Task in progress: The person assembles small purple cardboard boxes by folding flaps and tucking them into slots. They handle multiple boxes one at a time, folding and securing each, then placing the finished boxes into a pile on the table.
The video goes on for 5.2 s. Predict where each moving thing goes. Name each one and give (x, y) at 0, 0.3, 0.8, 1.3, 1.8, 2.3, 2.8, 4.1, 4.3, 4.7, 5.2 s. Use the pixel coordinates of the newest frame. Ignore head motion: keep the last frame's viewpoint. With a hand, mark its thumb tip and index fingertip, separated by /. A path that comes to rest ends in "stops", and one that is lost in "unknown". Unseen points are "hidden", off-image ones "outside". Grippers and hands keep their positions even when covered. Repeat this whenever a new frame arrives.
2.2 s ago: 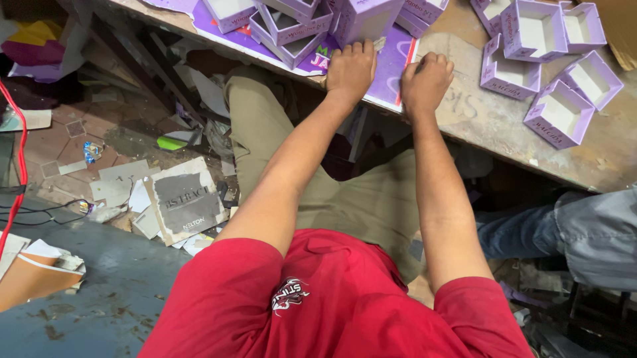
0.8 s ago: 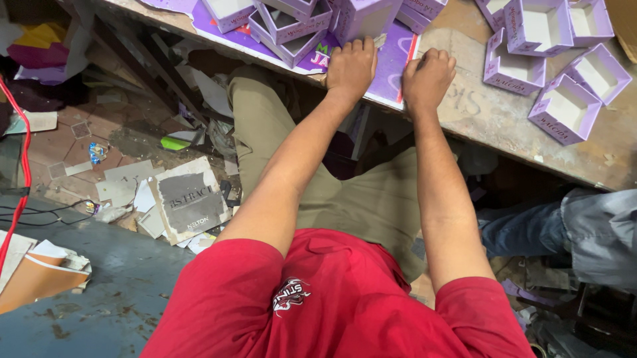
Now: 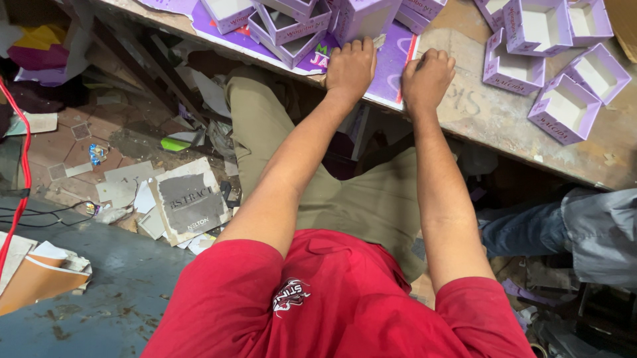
small purple cardboard box: (514, 65) (514, 65) (514, 65) (514, 65) (514, 65) (514, 65) (514, 65) (454, 73) (427, 56) (437, 67) (449, 80)
flat wooden folding tool with pale tip: (351, 58) (352, 58) (351, 57) (351, 57) (352, 58) (352, 59) (352, 59) (361, 70) (380, 64) (391, 69) (381, 84)
left hand: (372, 53)/(363, 43) (371, 53)/(363, 43) (373, 52)/(363, 43) (374, 50)/(365, 43) (374, 50)/(364, 46) (374, 51)/(364, 45) (372, 53)/(363, 44) (384, 62)/(376, 59) (402, 58)/(392, 52) (392, 75)/(396, 61) (401, 86)/(406, 65)
right hand: (416, 61)/(420, 63) (417, 61)/(421, 62) (417, 61)/(421, 63) (417, 61)/(421, 61) (417, 62)/(421, 62) (417, 62)/(421, 63) (417, 62)/(421, 63) (477, 51)/(469, 57) (453, 47)/(455, 51) unknown

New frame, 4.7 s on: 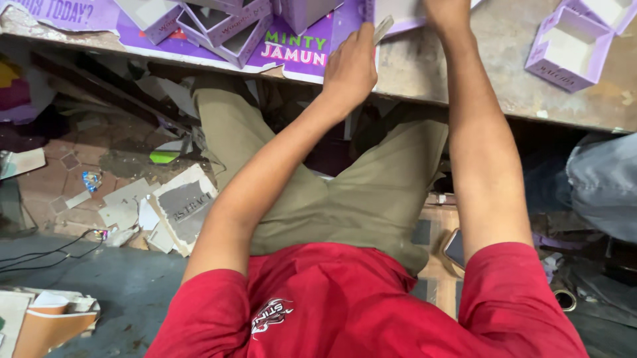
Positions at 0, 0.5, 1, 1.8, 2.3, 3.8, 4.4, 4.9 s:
small purple cardboard box: (416, 30) (433, 41) (419, 52) (420, 50) (418, 43) (420, 56) (413, 63) (404, 44)
flat wooden folding tool with pale tip: (362, 46) (353, 67) (373, 41) (378, 41) (375, 39) (377, 42) (390, 34) (336, 45)
left hand: (366, 52)/(367, 35) (376, 66)/(378, 41) (400, 45)/(408, 19) (400, 54)/(405, 36) (401, 51)/(401, 44) (405, 51)/(413, 40) (401, 49)/(408, 39) (356, 53)/(365, 48)

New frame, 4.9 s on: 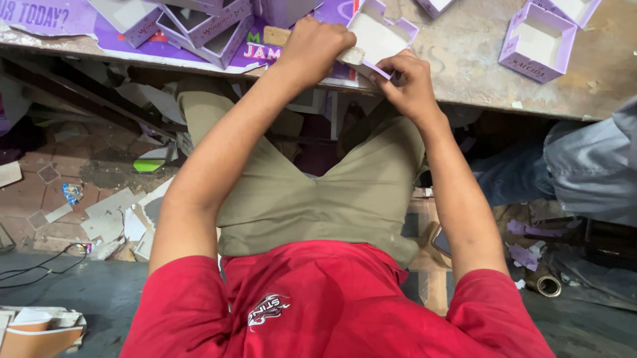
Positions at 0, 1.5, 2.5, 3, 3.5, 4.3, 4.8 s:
small purple cardboard box: (380, 42) (380, 36) (380, 34) (377, 34) (379, 33) (382, 28) (381, 25)
flat wooden folding tool with pale tip: (314, 46) (314, 49) (308, 63) (319, 52) (335, 47) (335, 58) (344, 48)
left hand: (333, 53)/(342, 47) (338, 55)/(346, 50) (328, 74)/(344, 45) (338, 68)/(339, 52) (356, 59)/(365, 52) (362, 67)/(373, 56) (359, 52)/(365, 46)
right hand: (376, 77)/(379, 68) (370, 72)/(382, 61) (376, 62)/(374, 56) (372, 68)/(370, 57) (373, 69)/(373, 63) (381, 80)/(384, 49) (377, 76)/(382, 48)

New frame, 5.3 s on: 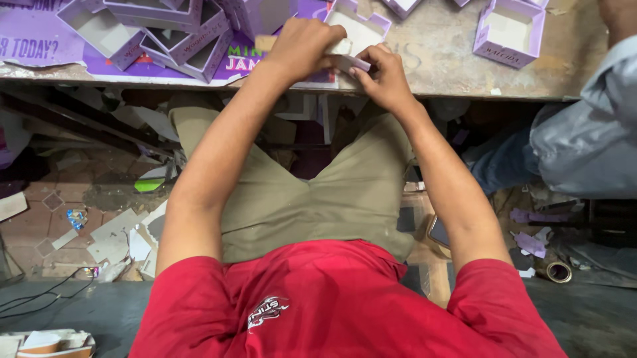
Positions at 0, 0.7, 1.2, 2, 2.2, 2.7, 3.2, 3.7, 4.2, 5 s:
flat wooden folding tool with pale tip: (304, 45) (298, 48) (302, 53) (303, 58) (315, 66) (316, 77) (322, 58) (323, 48) (328, 47) (324, 43)
left hand: (337, 63)/(333, 45) (321, 50)/(325, 46) (323, 56)/(332, 45) (328, 64)/(338, 50) (339, 72)/(348, 63) (342, 82)/(349, 69) (345, 64)/(350, 56) (348, 64)/(363, 57) (348, 61)/(358, 54) (346, 60)/(352, 55)
right hand: (352, 71)/(358, 63) (358, 77)/(355, 49) (347, 67)/(360, 55) (356, 75)/(364, 56) (361, 76)/(363, 53) (359, 75)/(363, 53) (354, 76)/(367, 53) stops

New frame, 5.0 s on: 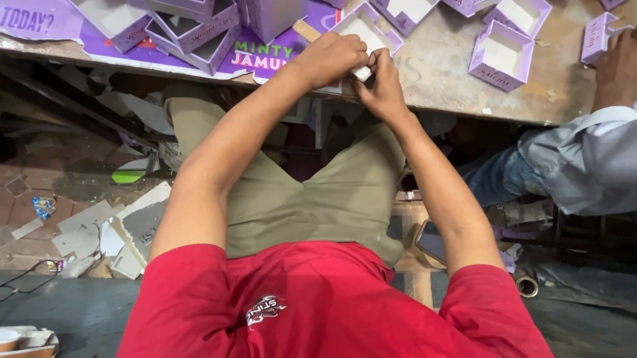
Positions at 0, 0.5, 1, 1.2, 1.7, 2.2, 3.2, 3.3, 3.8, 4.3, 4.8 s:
small purple cardboard box: (367, 35) (368, 41) (359, 40) (357, 44) (361, 41) (370, 53) (374, 81) (376, 82) (376, 84) (376, 86) (369, 91)
flat wooden folding tool with pale tip: (331, 50) (322, 42) (318, 57) (315, 59) (324, 53) (318, 35) (336, 52) (339, 59) (327, 58) (325, 69) (323, 70)
left hand: (351, 68)/(357, 64) (341, 67)/(353, 55) (339, 77)/(351, 66) (336, 78)/(351, 67) (346, 73)/(353, 64) (347, 59)/(349, 47) (361, 82)/(369, 73) (363, 88)/(372, 81) (354, 84)/(353, 78) (360, 88)/(356, 80) (356, 88)/(349, 76)
right hand: (352, 76)/(372, 63) (351, 75)/(369, 65) (353, 80)/(366, 66) (353, 80)/(365, 66) (353, 83)/(366, 62) (365, 80)/(375, 60) (378, 98)/(391, 63) (377, 101)/(390, 64) (379, 102)/(397, 65) (376, 104)/(392, 67) (367, 113)/(382, 74)

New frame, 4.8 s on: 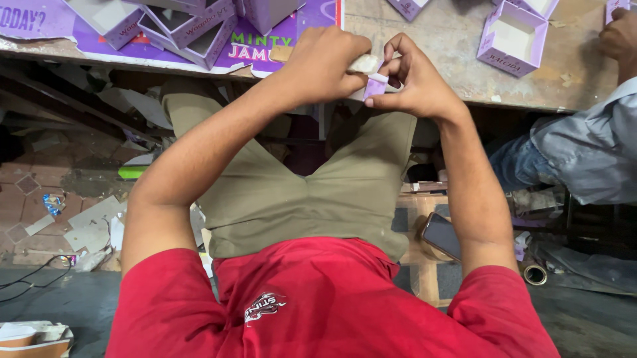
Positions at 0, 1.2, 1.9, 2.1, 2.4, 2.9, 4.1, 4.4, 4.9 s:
small purple cardboard box: (373, 80) (358, 52) (358, 44) (353, 46) (352, 46) (350, 42) stops
flat wooden folding tool with pale tip: (323, 58) (310, 105) (326, 96) stops
left hand: (358, 77)/(351, 63) (340, 96)/(334, 89) (355, 88)/(350, 83) (356, 83)/(345, 85) (355, 81)/(343, 82) (355, 76)/(347, 77) (348, 71)/(346, 63) (338, 61)/(341, 58) (344, 59)/(334, 56)
right hand: (370, 103)/(387, 61) (353, 89)/(362, 80) (351, 99)/(360, 79) (357, 93)/(355, 80) (368, 75)/(358, 82) (359, 77)/(352, 78) (353, 74)/(352, 78) (353, 72)/(353, 75) (348, 69)/(347, 74)

